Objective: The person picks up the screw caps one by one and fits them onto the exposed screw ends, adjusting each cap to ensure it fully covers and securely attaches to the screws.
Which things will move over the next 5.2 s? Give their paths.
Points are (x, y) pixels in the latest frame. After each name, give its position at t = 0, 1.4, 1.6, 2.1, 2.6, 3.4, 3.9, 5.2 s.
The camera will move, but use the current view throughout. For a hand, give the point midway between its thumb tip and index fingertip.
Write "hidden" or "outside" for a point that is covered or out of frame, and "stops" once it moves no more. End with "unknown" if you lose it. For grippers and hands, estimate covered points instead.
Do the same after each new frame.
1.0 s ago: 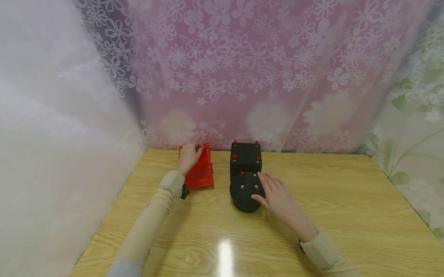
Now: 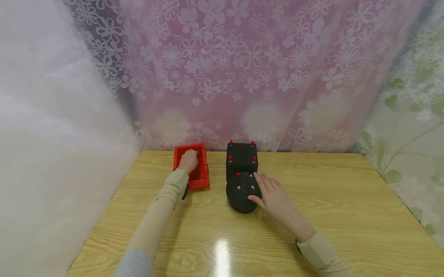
small red screw cap: hidden hidden hidden (198, 166) (212, 165) (237, 165) (250, 170) (251, 174)
left hand: (203, 157) (205, 159) (204, 159) (206, 160) (217, 164) (243, 163) (254, 167) (257, 170)

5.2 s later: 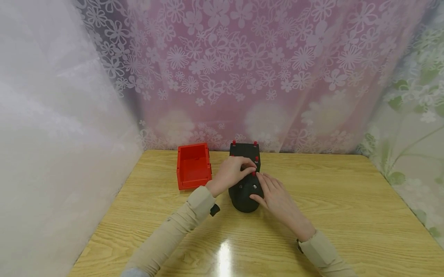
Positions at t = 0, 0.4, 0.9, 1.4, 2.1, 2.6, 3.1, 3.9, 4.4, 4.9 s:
left hand: (260, 169) (252, 164) (231, 153) (209, 144) (202, 158) (201, 161) (204, 162) (210, 161) (213, 163) (220, 165)

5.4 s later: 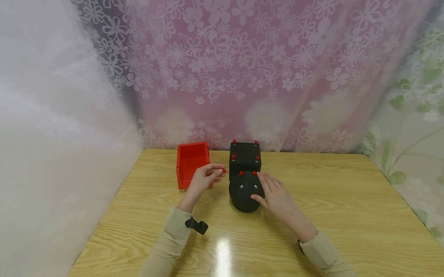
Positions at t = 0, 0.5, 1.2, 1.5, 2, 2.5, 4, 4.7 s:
small red screw cap: (224, 171) (230, 174) (235, 177) (238, 180) (241, 184) stops
left hand: (228, 169) (232, 172) (239, 175) (242, 177) (245, 181) (246, 184) (211, 150) (206, 175)

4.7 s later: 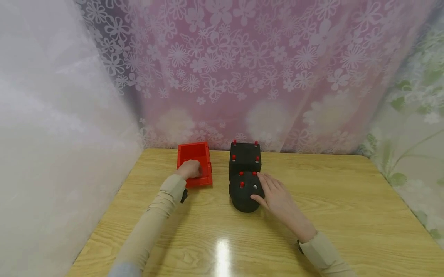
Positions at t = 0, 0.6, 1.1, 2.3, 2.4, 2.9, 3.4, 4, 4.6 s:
small red screw cap: hidden hidden hidden (222, 170) (225, 171) (240, 174) (253, 179) (256, 184) (255, 183)
left hand: (207, 175) (209, 176) (210, 169) (226, 167) (229, 168) (245, 171) (258, 176) (261, 184) (259, 182)

